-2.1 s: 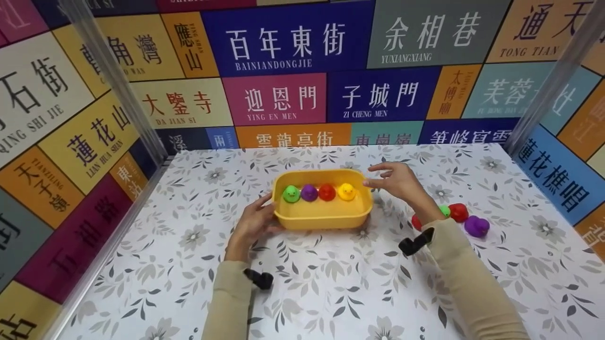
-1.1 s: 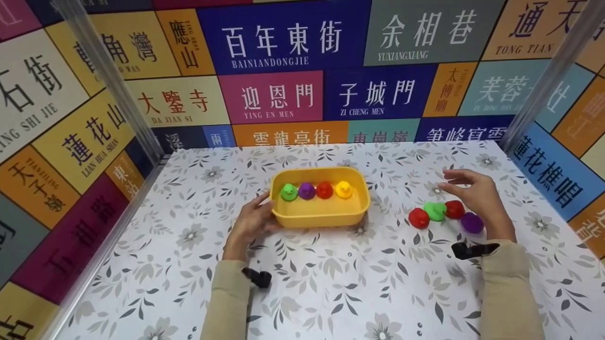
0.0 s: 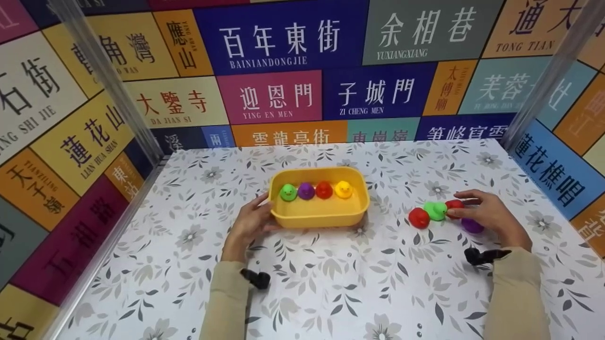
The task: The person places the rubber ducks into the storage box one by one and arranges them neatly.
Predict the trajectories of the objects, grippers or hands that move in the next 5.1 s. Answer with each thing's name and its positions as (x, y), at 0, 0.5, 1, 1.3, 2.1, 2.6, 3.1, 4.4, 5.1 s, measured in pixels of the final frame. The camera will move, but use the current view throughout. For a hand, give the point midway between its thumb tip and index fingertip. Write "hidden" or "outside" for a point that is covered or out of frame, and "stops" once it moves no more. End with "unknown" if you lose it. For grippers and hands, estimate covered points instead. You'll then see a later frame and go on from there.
red rubber duck: (455, 209) (454, 208) (454, 201) (449, 194) (412, 177) (375, 181) (347, 185) (294, 205) (288, 207)
right hand: (455, 199) (455, 201) (456, 197) (453, 188) (418, 171) (378, 176) (350, 183) (298, 200) (293, 202)

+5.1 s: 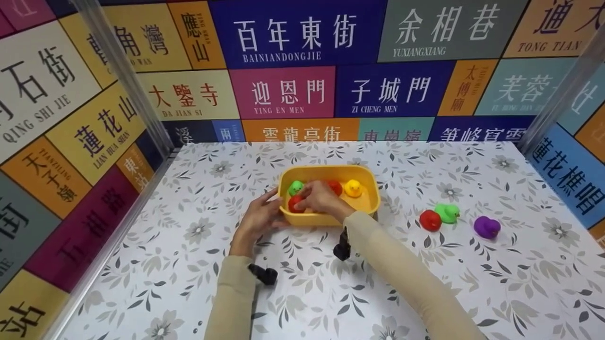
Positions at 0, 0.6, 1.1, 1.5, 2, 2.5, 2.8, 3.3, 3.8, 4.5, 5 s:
green rubber duck: (447, 213) (447, 213) (447, 213) (447, 213) (447, 213) (447, 213) (447, 213) (448, 213) (447, 214) (436, 199) (413, 197)
right hand: (302, 200) (315, 192) (355, 185) (401, 181) (454, 184) (464, 193) (460, 198) (455, 203) (454, 207) (442, 193) (416, 190)

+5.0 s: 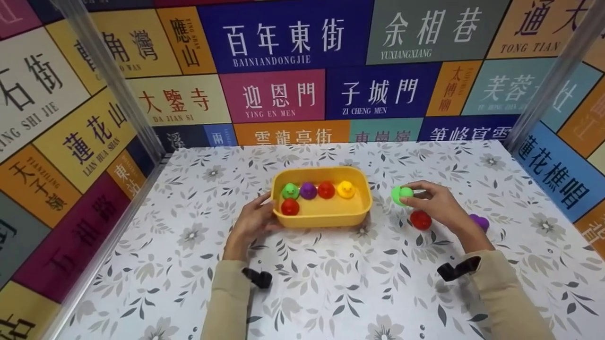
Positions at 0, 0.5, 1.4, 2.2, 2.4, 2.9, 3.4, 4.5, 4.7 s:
green rubber duck: (403, 195) (373, 193) (341, 190) (320, 191) (316, 193) (309, 200) (309, 205) stops
right hand: (406, 189) (376, 186) (342, 183) (321, 186) (318, 188) (311, 194) (312, 200) (336, 184) (356, 180)

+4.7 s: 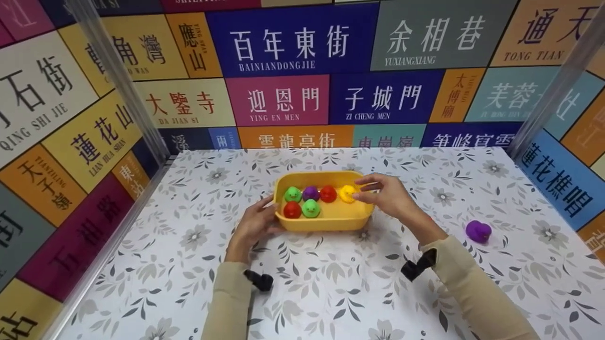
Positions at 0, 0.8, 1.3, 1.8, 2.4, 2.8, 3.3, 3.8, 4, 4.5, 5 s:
purple rubber duck: (477, 231) (477, 231) (477, 231) (477, 231) (478, 231) (478, 229) (482, 215) (469, 205) (457, 203) (433, 195) (403, 188)
right hand: (359, 184) (445, 182) (487, 196) (493, 215) (487, 224) (484, 223) (488, 211) (474, 200) (463, 197) (438, 187) (406, 181)

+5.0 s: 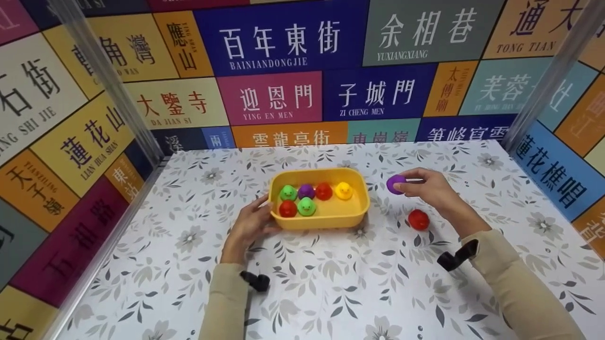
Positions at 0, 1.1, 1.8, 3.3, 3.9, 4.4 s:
purple rubber duck: (397, 184) (350, 187) (328, 196) (324, 206) stops
right hand: (400, 176) (355, 180) (333, 190) (360, 181) (413, 190) (425, 203)

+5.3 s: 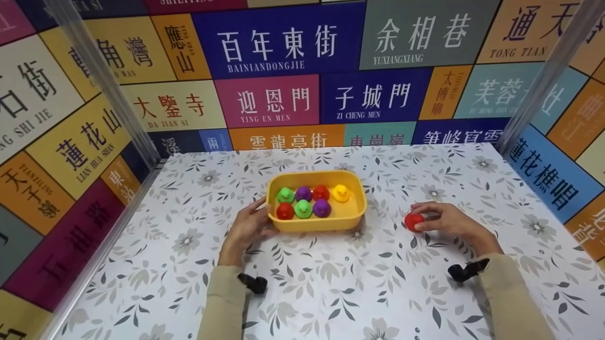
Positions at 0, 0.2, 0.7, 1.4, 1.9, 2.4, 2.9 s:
red rubber duck: (414, 222) (413, 218) (405, 206) (373, 200) (352, 197) (343, 201) (340, 206)
right hand: (419, 217) (417, 213) (408, 202) (378, 195) (356, 190) (347, 195) (345, 199)

